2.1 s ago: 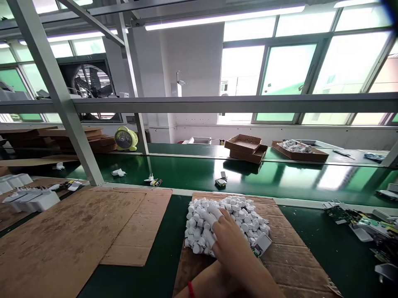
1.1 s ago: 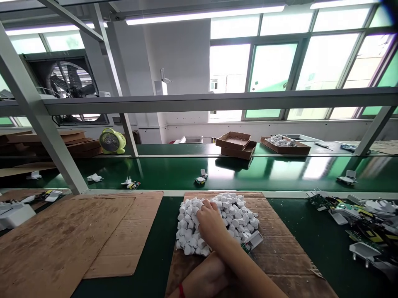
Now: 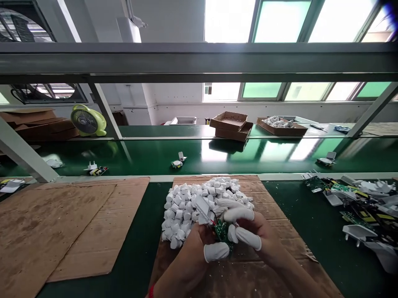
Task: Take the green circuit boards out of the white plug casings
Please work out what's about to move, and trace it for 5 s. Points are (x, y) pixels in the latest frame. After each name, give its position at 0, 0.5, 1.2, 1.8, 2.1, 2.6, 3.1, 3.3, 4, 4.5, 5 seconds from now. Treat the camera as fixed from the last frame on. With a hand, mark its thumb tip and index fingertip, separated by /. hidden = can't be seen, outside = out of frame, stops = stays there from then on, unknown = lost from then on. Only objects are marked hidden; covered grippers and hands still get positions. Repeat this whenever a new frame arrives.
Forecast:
green circuit board with white plug: (218, 228) (220, 232) (221, 237) (223, 241) (223, 245) (218, 239) (217, 237) (219, 239) (218, 231) (221, 236) (220, 236)
white putty piece: (233, 234) (232, 233) (233, 239) (236, 249) (236, 253) (229, 246) (227, 239) (227, 237) (224, 229) (225, 235) (224, 236)
left hand: (232, 248)/(226, 210) (240, 260)/(225, 210) (241, 262)/(226, 209) (241, 282)/(236, 230) (240, 289)/(241, 247) (241, 268)/(232, 222) (239, 252)/(235, 220) (239, 253)/(238, 240) (235, 239)/(223, 232) (234, 239)/(222, 229) (226, 233)/(224, 215)
right hand: (235, 231)/(229, 220) (232, 229)/(221, 199) (232, 235)/(220, 215) (239, 254)/(219, 217) (237, 259)/(223, 221) (228, 244)/(220, 220) (226, 236)/(220, 218) (225, 231)/(217, 218) (225, 221)/(214, 216) (222, 231)/(209, 219) (228, 239)/(209, 216)

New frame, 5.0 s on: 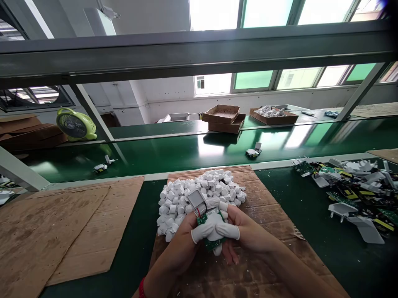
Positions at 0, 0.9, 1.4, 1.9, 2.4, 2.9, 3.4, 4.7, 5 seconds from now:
green circuit board with white plug: (210, 226) (209, 221) (209, 218) (209, 218) (208, 217) (207, 216) (209, 218) (209, 218) (211, 221)
white putty piece: (214, 225) (213, 221) (214, 220) (213, 218) (212, 218) (211, 216) (213, 218) (213, 218) (216, 225)
left hand: (215, 222)/(215, 206) (210, 210)/(211, 209) (217, 214)/(212, 207) (219, 221)/(213, 208) (223, 226)/(215, 207) (220, 221)/(215, 205) (224, 224)/(217, 204) (222, 225)/(215, 202) (226, 234)/(215, 205)
right hand: (216, 228)/(200, 208) (211, 233)/(204, 213) (208, 239)/(203, 212) (208, 231)/(201, 209) (213, 215)/(201, 203) (214, 208)/(202, 206) (213, 212)/(205, 211) (212, 215)/(205, 210) (223, 202)/(219, 218)

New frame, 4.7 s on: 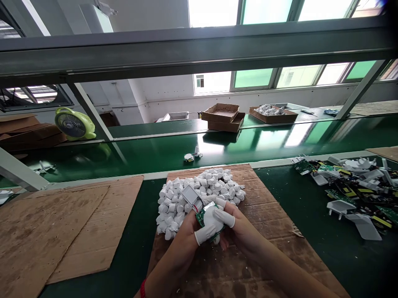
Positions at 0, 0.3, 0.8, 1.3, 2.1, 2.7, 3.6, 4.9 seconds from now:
green circuit board with white plug: (208, 216) (210, 220) (226, 242) (228, 236) (228, 240) (238, 254) (213, 228) (220, 237)
white putty piece: (211, 217) (215, 224) (229, 247) (230, 240) (229, 245) (236, 264) hidden hidden
white putty piece: hidden hidden hidden hidden hidden hidden (240, 220) (226, 229)
left hand: (220, 223)/(213, 201) (225, 232)/(213, 203) (221, 227)/(236, 225) (221, 222)/(236, 218) (222, 218)/(237, 231) (244, 254)/(251, 240) (224, 245)/(210, 203) (229, 254)/(217, 195)
right hand: (210, 213)/(204, 208) (222, 200)/(217, 217) (226, 208)/(218, 198) (227, 204)/(216, 184) (223, 199)/(216, 188) (228, 203)/(219, 194) (246, 226)/(234, 215) (229, 228)/(219, 226)

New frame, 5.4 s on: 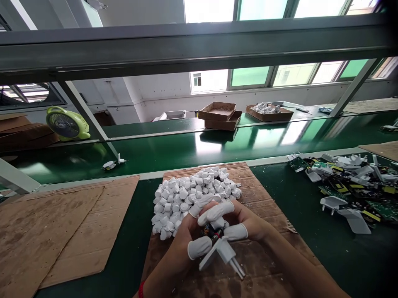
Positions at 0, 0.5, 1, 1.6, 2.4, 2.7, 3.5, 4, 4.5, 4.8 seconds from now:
green circuit board with white plug: (215, 234) (213, 221) (215, 225) (219, 239) (223, 243) (221, 242) (222, 251) (223, 252) (222, 253) (218, 246)
white putty piece: (218, 223) hidden hidden (224, 225) (229, 229) (227, 228) (229, 236) (231, 238) (230, 239) (224, 233)
left hand: (213, 239)/(214, 196) (208, 219)/(210, 193) (212, 228)/(211, 194) (220, 251)/(216, 198) (219, 255)/(212, 200) (225, 260)/(212, 196) (218, 271)/(214, 204) (226, 274)/(220, 209) (223, 275)/(219, 208) (217, 266)/(217, 203)
right hand: (226, 241)/(209, 222) (220, 223)/(208, 208) (222, 221)/(211, 215) (226, 229)/(209, 223) (237, 238)/(222, 234) (230, 235)/(217, 227) (231, 223)/(216, 246) (238, 234)/(221, 244) (231, 235)/(213, 242) (231, 234)/(210, 242)

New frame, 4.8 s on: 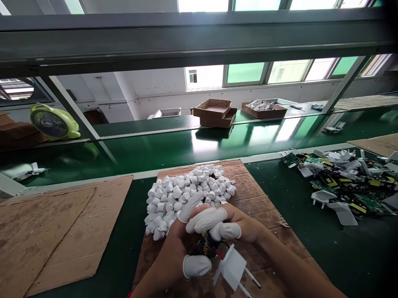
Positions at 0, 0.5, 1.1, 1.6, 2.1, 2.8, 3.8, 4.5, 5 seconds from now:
green circuit board with white plug: (210, 246) (211, 249) (212, 244) (203, 224) (205, 225) (211, 229) (218, 241) (217, 239) (216, 237)
white putty piece: (216, 233) (219, 236) (217, 232) (209, 211) (212, 214) (217, 221) (223, 234) (223, 233) (222, 230)
left hand: (208, 267)/(211, 201) (208, 272)/(211, 202) (212, 269)/(201, 193) (213, 233)/(193, 194) (216, 232)/(204, 200) (218, 233)/(208, 211) (229, 260)/(211, 204) (230, 252)/(216, 203) (228, 250)/(217, 204)
right hand: (223, 233)/(202, 242) (224, 227)/(210, 250) (221, 230)/(201, 215) (209, 209)/(204, 203) (209, 202)/(206, 209) (218, 195)/(213, 209) (213, 229)/(208, 233) (220, 230)/(208, 227) (214, 229)/(202, 225)

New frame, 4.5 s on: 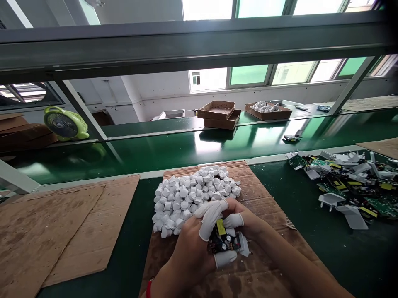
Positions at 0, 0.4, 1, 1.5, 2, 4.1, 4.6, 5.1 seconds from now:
green circuit board with white plug: (224, 237) (223, 235) (215, 217) (233, 178) (224, 167) (161, 170) stops
green circuit board with white plug: hidden hidden hidden hidden hidden (294, 201) (229, 239) (213, 215)
left hand: (237, 251)/(223, 202) (235, 248)/(224, 202) (214, 217)/(211, 203) (228, 238)/(223, 203) (222, 234)/(224, 205) (224, 241)/(227, 223) (233, 250)/(236, 237) (214, 217)/(217, 206)
right hand: (227, 229)/(215, 226) (221, 227)/(210, 223) (220, 227)/(200, 210) (241, 173)/(243, 169) (243, 153)/(241, 151) (283, 182)/(283, 172) (242, 189)/(238, 169) unknown

